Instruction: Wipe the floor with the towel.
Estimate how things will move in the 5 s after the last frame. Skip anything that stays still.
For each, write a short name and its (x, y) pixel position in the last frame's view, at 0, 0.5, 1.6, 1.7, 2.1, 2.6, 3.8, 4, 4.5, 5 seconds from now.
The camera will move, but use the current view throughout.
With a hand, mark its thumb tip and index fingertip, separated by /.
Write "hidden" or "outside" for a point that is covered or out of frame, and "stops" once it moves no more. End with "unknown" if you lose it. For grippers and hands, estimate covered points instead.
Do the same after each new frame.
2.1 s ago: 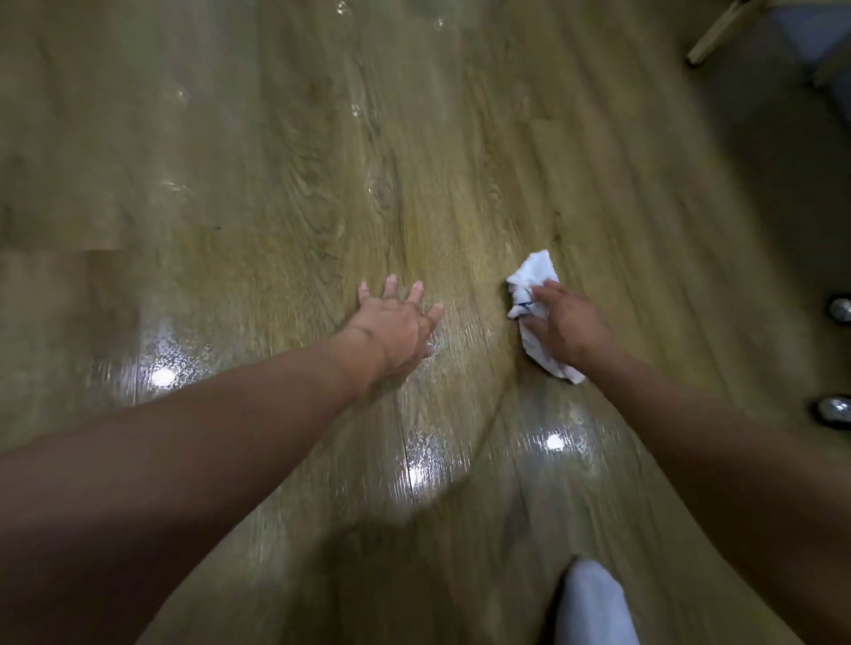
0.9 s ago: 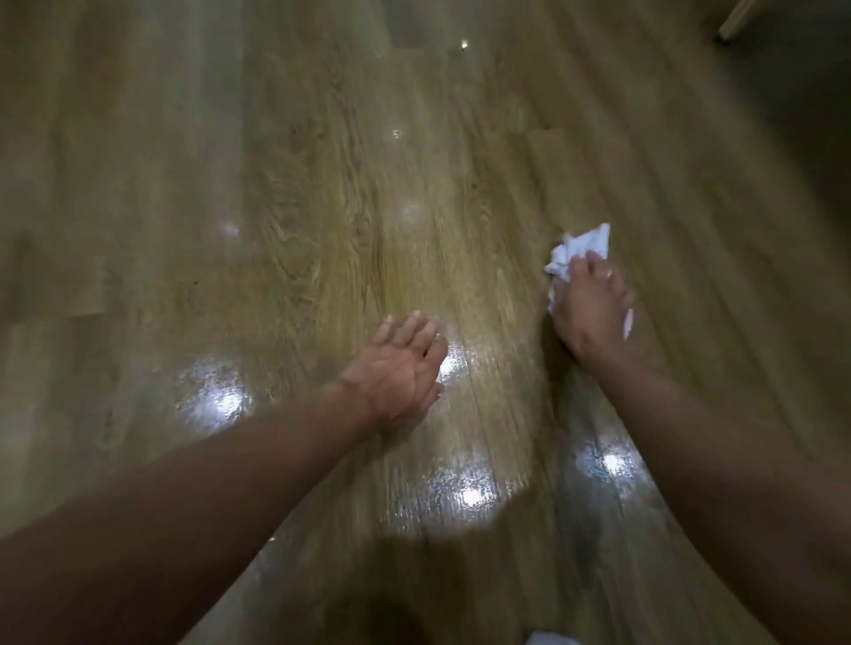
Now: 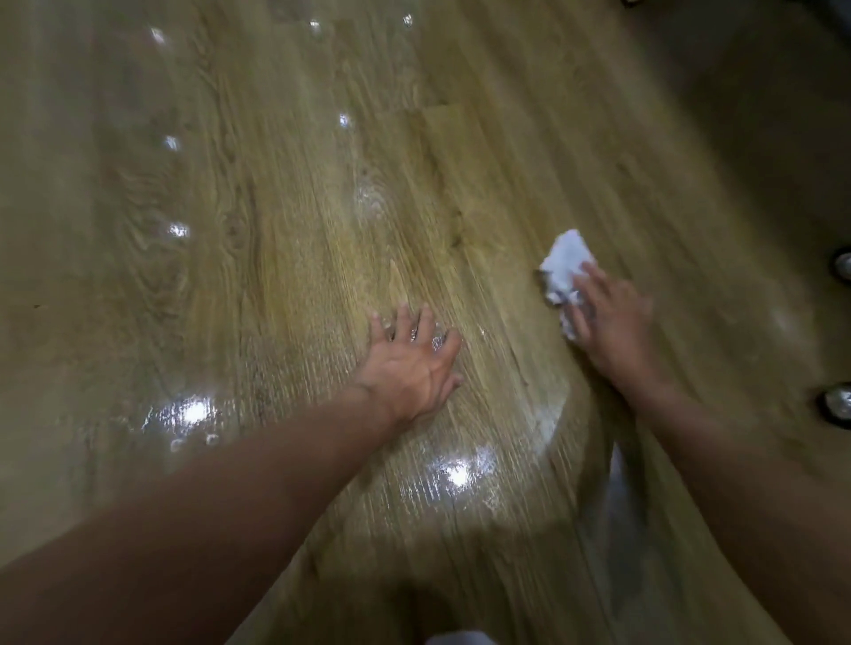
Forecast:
white towel: (569, 277) (517, 265) (292, 308) (340, 246) (219, 339) (193, 367) (104, 308) (69, 311) outside outside
left hand: (462, 367)/(455, 321) (451, 370)/(447, 323) (184, 333)/(194, 303) (193, 362)/(191, 308) (199, 380)/(200, 304) (160, 364)/(172, 299) (6, 474)/outside (12, 476)/(3, 369) outside outside
right hand: (570, 303)/(575, 275) (526, 294)/(523, 263) (297, 334)/(306, 305) (333, 258)/(347, 237) (228, 376)/(224, 341) (198, 407)/(205, 370) (115, 320)/(102, 296) (58, 344)/(68, 311) outside outside

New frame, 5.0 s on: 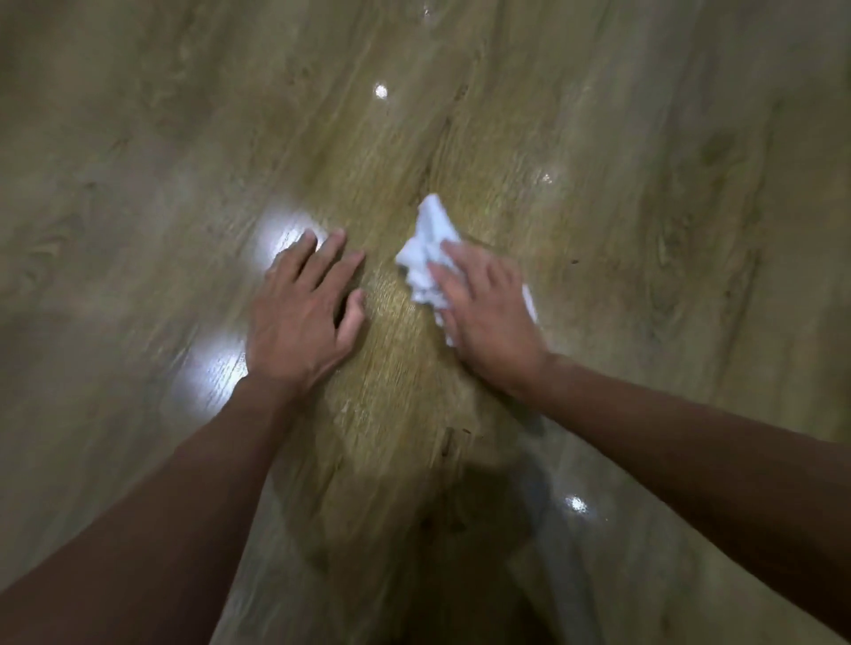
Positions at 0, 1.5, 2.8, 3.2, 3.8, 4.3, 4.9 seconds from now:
white towel: (437, 263) (188, 161) (484, 80) (572, 101) (611, 126) (670, 152) (665, 173)
left hand: (357, 288)/(352, 252) (289, 260)/(277, 243) (294, 262)/(280, 238) (427, 195)/(417, 172) (460, 222)/(461, 190) (447, 217)/(460, 194) (489, 223)/(473, 196)
right hand: (444, 305)/(438, 262) (217, 191)/(189, 166) (469, 110)/(477, 78) (569, 117)/(573, 95) (598, 138)/(607, 110) (660, 185)/(665, 172) (653, 198)/(649, 169)

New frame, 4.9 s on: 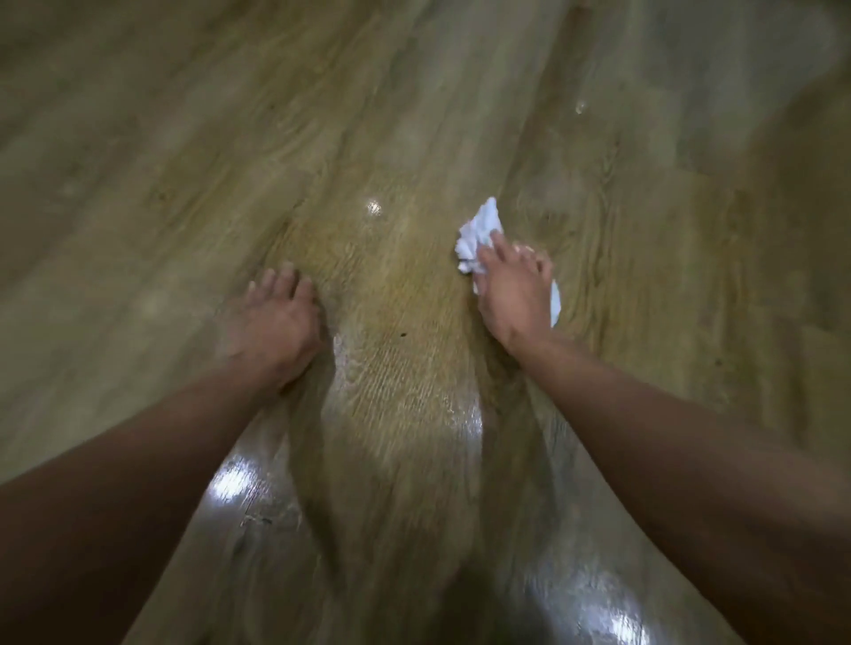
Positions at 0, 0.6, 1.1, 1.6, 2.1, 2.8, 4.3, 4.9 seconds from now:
white towel: (488, 249) (549, 261) (616, 289) (609, 302) (624, 310) (728, 313) outside outside
left hand: (309, 305)/(303, 282) (430, 341)/(434, 319) (498, 368)/(502, 337) (488, 336)/(486, 309) (552, 394)/(505, 289) (556, 380)/(580, 313) (746, 471)/(764, 395) (729, 443)/(772, 415)
right hand: (481, 271)/(476, 247) (542, 284)/(536, 260) (614, 306)/(613, 289) (620, 324)/(615, 296) (637, 330)/(631, 307) (728, 325)/(729, 304) outside outside

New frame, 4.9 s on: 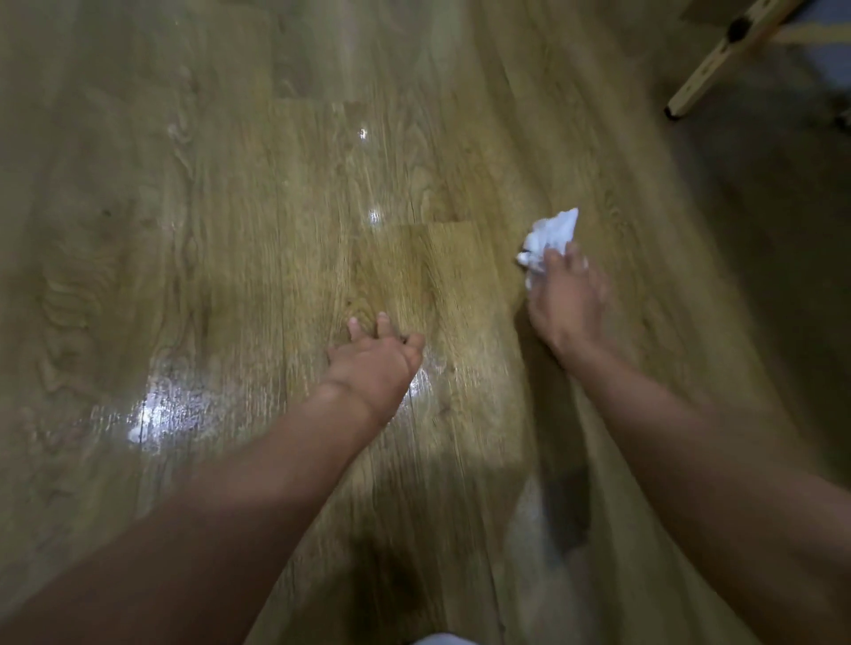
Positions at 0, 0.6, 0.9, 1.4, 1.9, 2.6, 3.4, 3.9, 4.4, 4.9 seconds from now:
white towel: (551, 246) (588, 263) (553, 302) (517, 273) (435, 245) (354, 225) (195, 266) (94, 281) outside outside
left hand: (366, 385)/(406, 333) (406, 430)/(430, 338) (417, 408)/(433, 329) (422, 383)/(417, 293) (426, 365)/(414, 301) (276, 293)/(260, 276) (167, 296)/(168, 275) outside outside outside
right hand: (538, 278)/(550, 252) (570, 284)/(590, 267) (540, 307)/(561, 291) (509, 286)/(512, 261) (435, 264)/(432, 233) (368, 243)/(356, 211) (207, 298)/(187, 270) (104, 315)/(92, 285) outside outside

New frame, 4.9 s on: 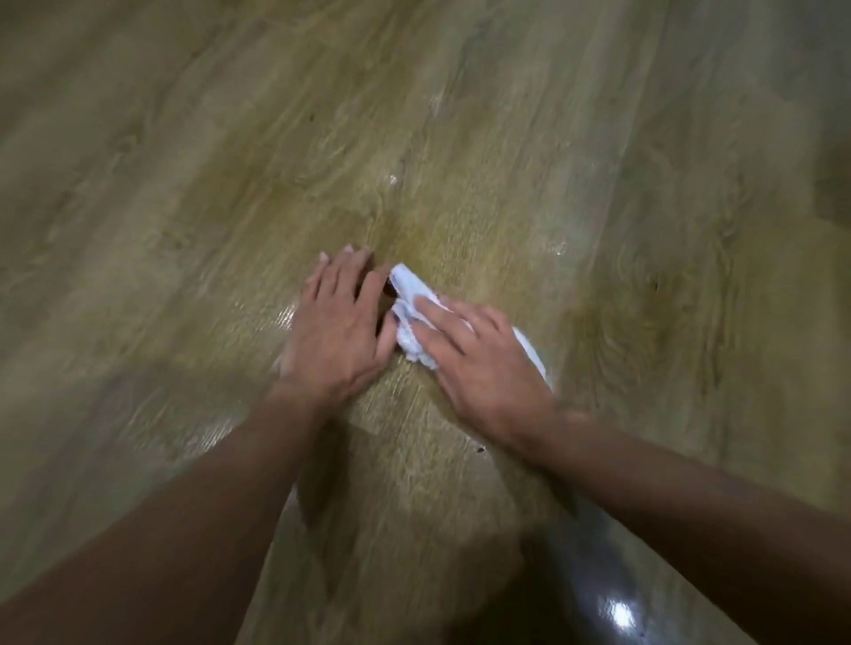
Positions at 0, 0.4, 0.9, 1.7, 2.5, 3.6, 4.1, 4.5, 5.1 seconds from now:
white towel: (425, 319) (418, 194) (364, 190) (360, 77) (360, 130) (453, 127) (373, 85) (431, 47) (424, 122)
left hand: (391, 310)/(376, 271) (380, 310)/(377, 276) (379, 312)/(376, 282) (382, 310)/(381, 276) (380, 308)/(380, 267) (427, 202)/(417, 183) (430, 208)/(415, 185) (432, 203)/(420, 177) (428, 203)/(416, 177)
right hand: (436, 358)/(420, 318) (422, 224)/(415, 192) (374, 223)/(358, 196) (359, 86)/(350, 60) (383, 152)/(359, 123) (444, 161)/(438, 120) (380, 107)/(363, 80) (436, 64)/(430, 42) (441, 148)/(421, 122)

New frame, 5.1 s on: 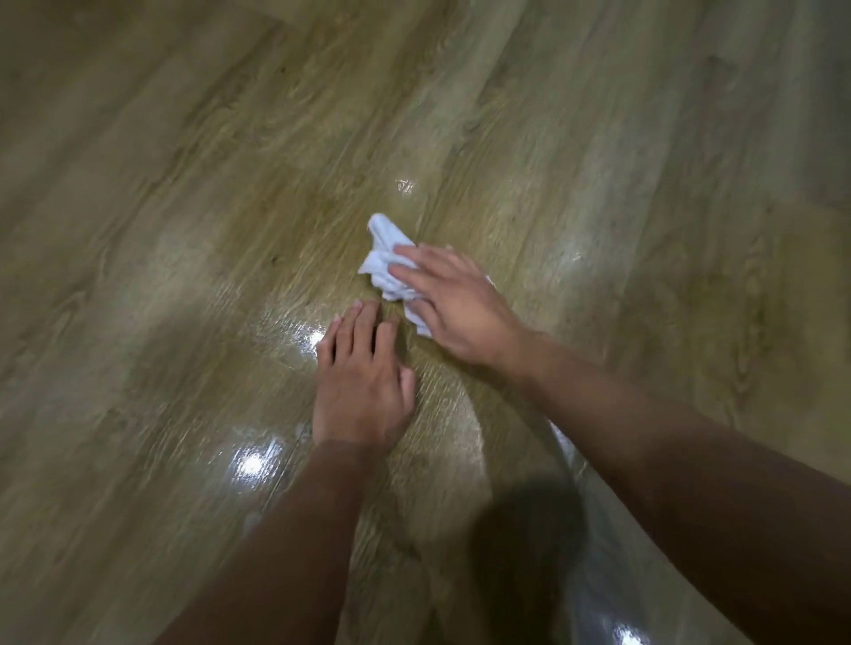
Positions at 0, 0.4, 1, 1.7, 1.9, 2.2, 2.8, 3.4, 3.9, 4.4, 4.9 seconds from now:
white towel: (395, 267) (447, 262) (454, 334) (658, 260) (586, 306) (699, 281) (730, 277) (739, 231) (654, 202) (649, 213) (767, 260)
left hand: (395, 366)/(385, 326) (398, 366)/(389, 323) (401, 370)/(401, 319) (554, 379)/(547, 323) (572, 394)/(555, 345) (580, 381)/(563, 343) (646, 352)/(626, 301) (641, 354)/(620, 308) stops
right hand: (413, 297)/(393, 264) (451, 296)/(440, 259) (470, 364)/(451, 334) (662, 276)/(656, 256) (585, 342)/(573, 305) (700, 295)/(694, 274) (733, 291)/(733, 265) (733, 243)/(741, 220) (647, 215)/(652, 188) (653, 235)/(649, 210) (765, 274)/(771, 248)

